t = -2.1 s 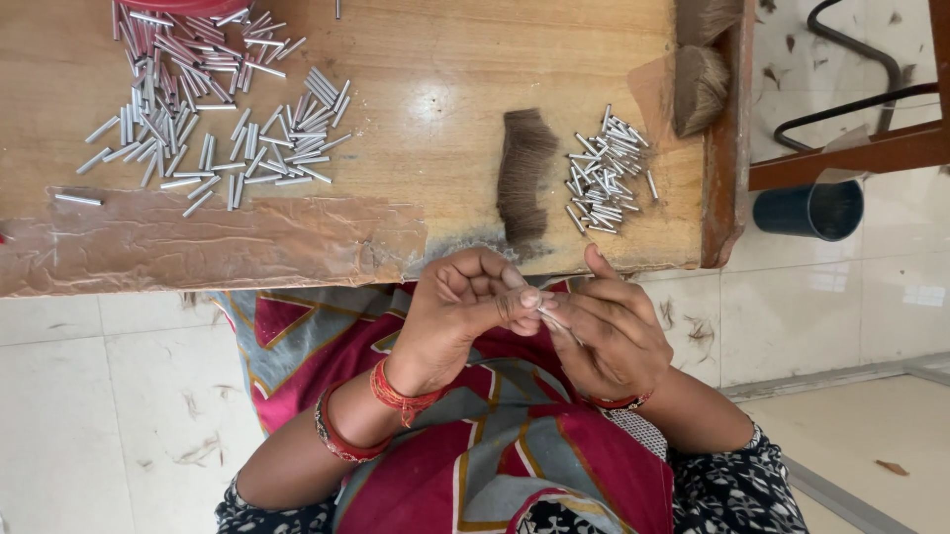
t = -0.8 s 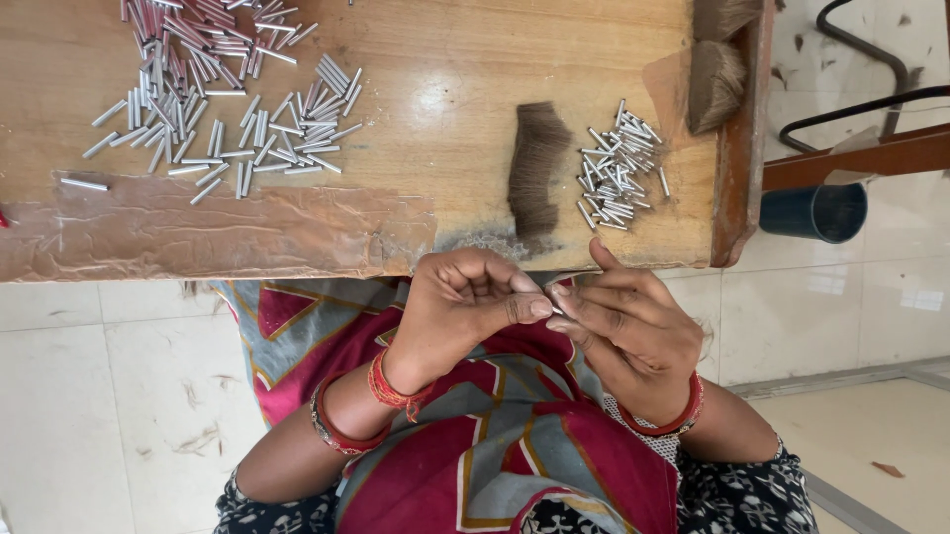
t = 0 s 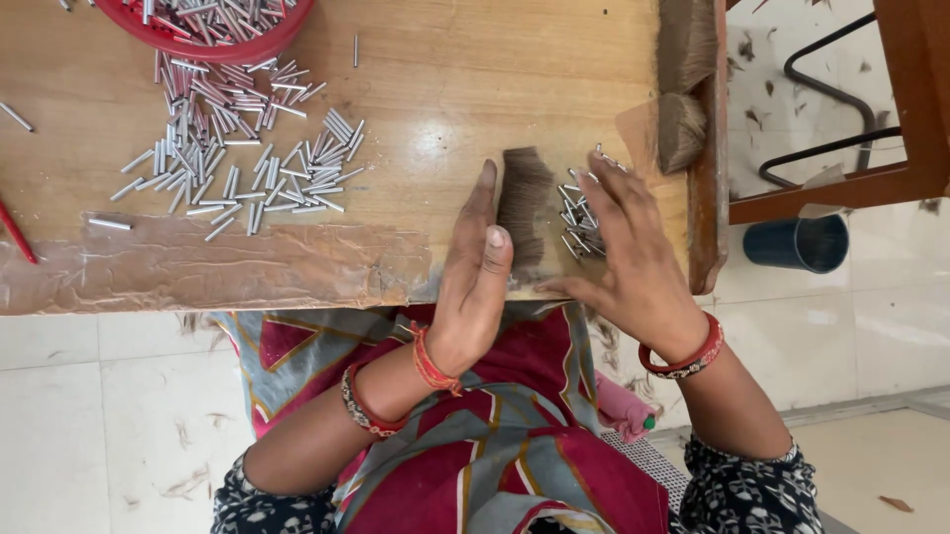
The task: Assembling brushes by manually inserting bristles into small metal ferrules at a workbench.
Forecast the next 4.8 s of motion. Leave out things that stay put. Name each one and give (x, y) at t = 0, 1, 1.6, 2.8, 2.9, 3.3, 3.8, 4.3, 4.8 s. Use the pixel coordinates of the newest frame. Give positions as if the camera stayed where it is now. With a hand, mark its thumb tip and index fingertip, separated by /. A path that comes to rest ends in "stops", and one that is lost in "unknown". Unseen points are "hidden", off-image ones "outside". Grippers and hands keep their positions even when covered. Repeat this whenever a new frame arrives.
small tuft of brown bristles: hidden hidden hidden hidden hidden (533, 291) (528, 319) (532, 322) (542, 314)
left hand: (499, 231)/(485, 170) (494, 267)/(485, 187) (527, 251)/(522, 137) (525, 265)/(541, 159) (529, 271)/(541, 162) (533, 256)/(523, 159) (513, 325)/(508, 306) (528, 335)/(523, 326) (425, 274)/(425, 269)
right hand: (551, 284)/(585, 175) (628, 284)/(591, 172) (570, 300)/(539, 280) (553, 296)/(546, 287) (552, 304)/(544, 294) (553, 304)/(537, 287) (545, 318)/(538, 313) (543, 340)/(535, 312) (564, 324)/(553, 309)

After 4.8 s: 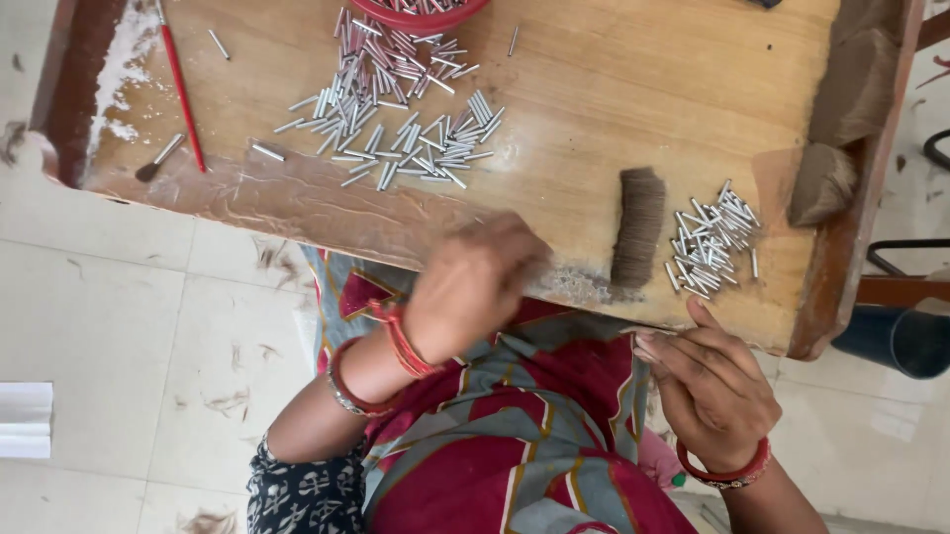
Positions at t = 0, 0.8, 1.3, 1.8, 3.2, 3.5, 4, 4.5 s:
small tuft of brown bristles: (634, 332) (646, 359) (647, 379) (641, 351) (638, 359) (641, 362) hidden hidden
left hand: (535, 265)/(537, 260) (618, 333)/(624, 320) (617, 343)/(615, 333) (605, 328)/(601, 318) (611, 343)/(609, 340) (612, 346)/(610, 341) (627, 285)/(632, 270) (622, 285)/(631, 275)
right hand: (653, 348)/(649, 330) (652, 362)/(657, 351) (634, 367)/(647, 355) (638, 350)/(641, 326) (644, 366)/(641, 337) (645, 364)/(645, 338) (706, 305)/(712, 286) (659, 329)/(633, 310)

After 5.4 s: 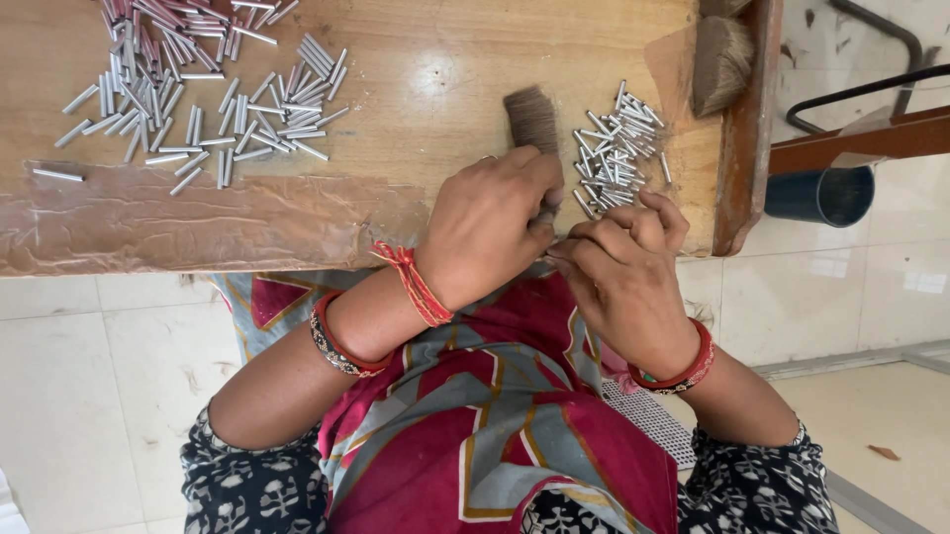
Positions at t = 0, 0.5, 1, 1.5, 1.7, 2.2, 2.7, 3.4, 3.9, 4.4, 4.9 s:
small silver ferrule: hidden hidden hidden hidden hidden (509, 237) (554, 299) (548, 287) (551, 297) (577, 234) hidden
small tuft of brown bristles: (549, 255) (538, 260) (549, 283) (556, 264) (559, 274) (552, 282) (569, 309) (561, 296) (562, 305) hidden hidden
left hand: (543, 221)/(542, 199) (508, 253)/(499, 238) (526, 293)/(531, 287) (516, 274)/(518, 269) (344, 125)/(343, 128) (504, 253)/(522, 224) (533, 289)/(531, 278) (523, 280)/(519, 267) (530, 293)/(524, 278) (531, 243)/(530, 226) (528, 231)/(540, 221)
right hand: (560, 265)/(560, 255) (552, 275)/(549, 260) (551, 300)/(554, 268) (581, 292)/(564, 273) (584, 283)/(576, 269) (577, 291)/(569, 283) (566, 311)/(569, 298) (565, 295)/(557, 271) (562, 308)/(554, 280) (593, 245)/(589, 229) (586, 256)/(554, 248)

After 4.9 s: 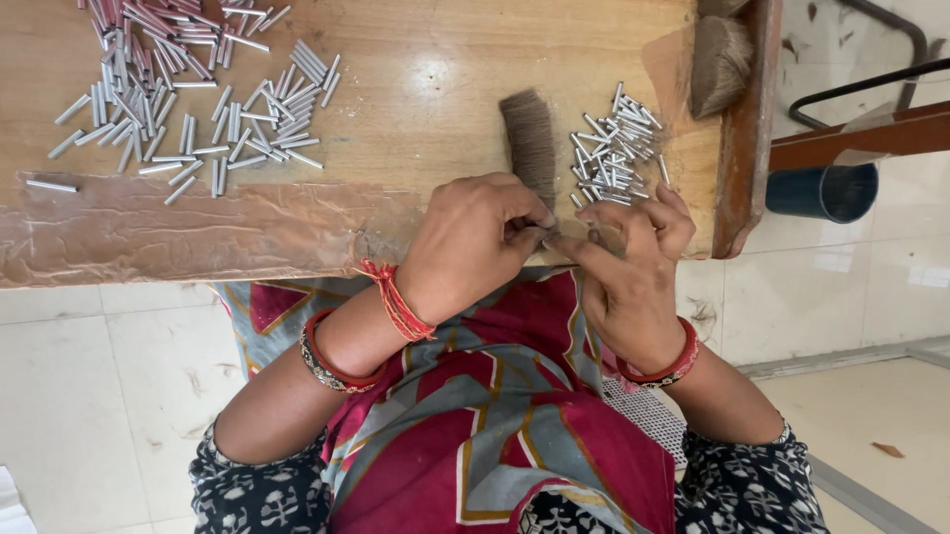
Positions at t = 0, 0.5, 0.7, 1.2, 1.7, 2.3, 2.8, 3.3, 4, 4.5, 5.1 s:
small tuft of brown bristles: hidden hidden hidden (546, 252) (534, 266) (541, 285) (551, 280) (554, 273) (571, 308) (565, 315) (566, 303)
left hand: (531, 231)/(542, 222) (535, 232)/(536, 219) (538, 232)/(536, 212) (543, 221)/(530, 207) (508, 274)/(497, 254) (537, 296)/(534, 299) (463, 205)/(459, 192) (349, 89)/(341, 83) (536, 284)/(531, 274) (530, 289)/(525, 273) (522, 287)/(516, 273)
right hand: (588, 256)/(556, 248) (569, 259)/(560, 252) (571, 259)/(561, 252) (557, 261)/(554, 243) (550, 278)/(547, 264) (553, 306)/(548, 275) (584, 289)/(570, 273) (580, 278)/(570, 261) (570, 310)/(574, 293) (558, 306)/(562, 290) (545, 310)/(559, 253)

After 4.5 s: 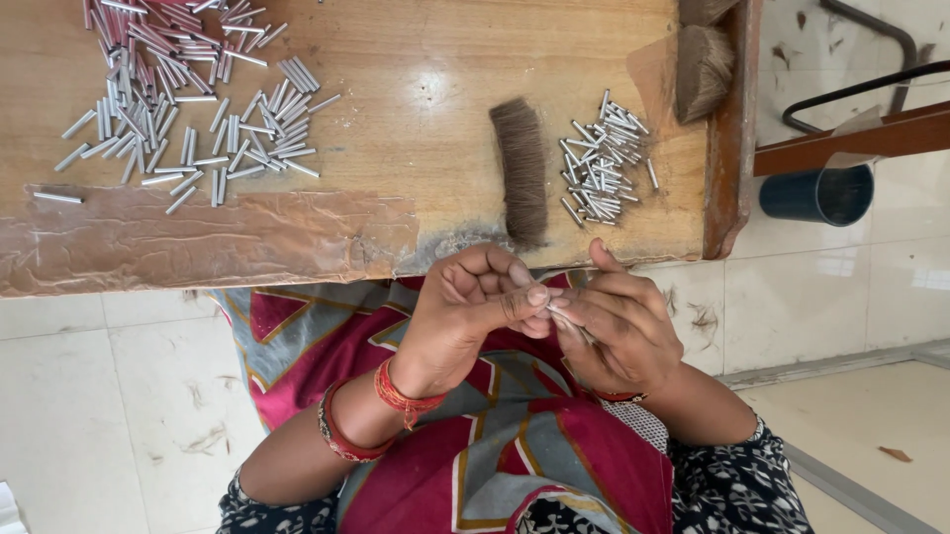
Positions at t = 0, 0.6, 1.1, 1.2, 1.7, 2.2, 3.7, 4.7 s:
small tuft of brown bristles: hidden hidden hidden hidden hidden hidden (528, 268) (536, 301)
left hand: (529, 295)/(524, 280) (522, 293)/(515, 279) (530, 302)/(523, 292) (534, 299)/(530, 288) (526, 224)/(534, 213) (529, 226)/(530, 207) (494, 260)/(484, 245) (528, 310)/(530, 313)
right hand: (557, 313)/(560, 296) (544, 315)/(557, 259) (561, 318)/(549, 291) (560, 310)/(552, 284) (577, 273)/(548, 266) (577, 267)/(546, 255) (546, 282)/(538, 267) (559, 311)/(539, 296)

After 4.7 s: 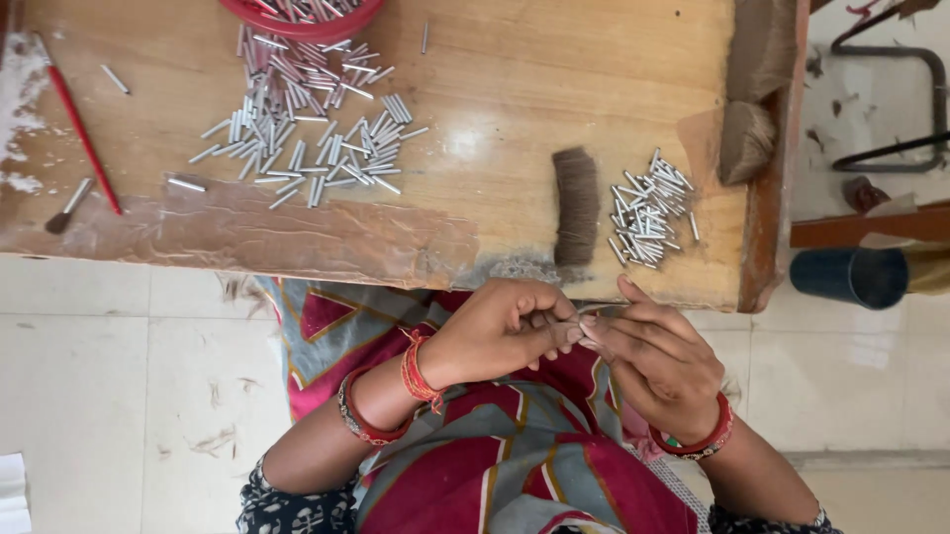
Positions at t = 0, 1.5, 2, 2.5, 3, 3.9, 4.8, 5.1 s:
small silver ferrule: (414, 132) (586, 337) (581, 322) (587, 324) (588, 336) hidden hidden hidden
small tuft of brown bristles: (583, 326) (605, 352) (595, 332) (598, 331) (597, 342) hidden hidden hidden
left hand: (575, 334)/(576, 338) (571, 323)/(570, 316) (563, 308)/(558, 297) (567, 317)/(562, 301) (566, 327)/(559, 318) (572, 259)/(577, 248) (572, 275)/(574, 255) (575, 263)/(576, 243)
right hand: (603, 339)/(588, 320) (593, 342)/(599, 328) (602, 334)/(592, 306) (601, 336)/(596, 308) (601, 344)/(597, 317) (618, 296)/(587, 283) (601, 304)/(590, 297) (601, 311)/(589, 300)

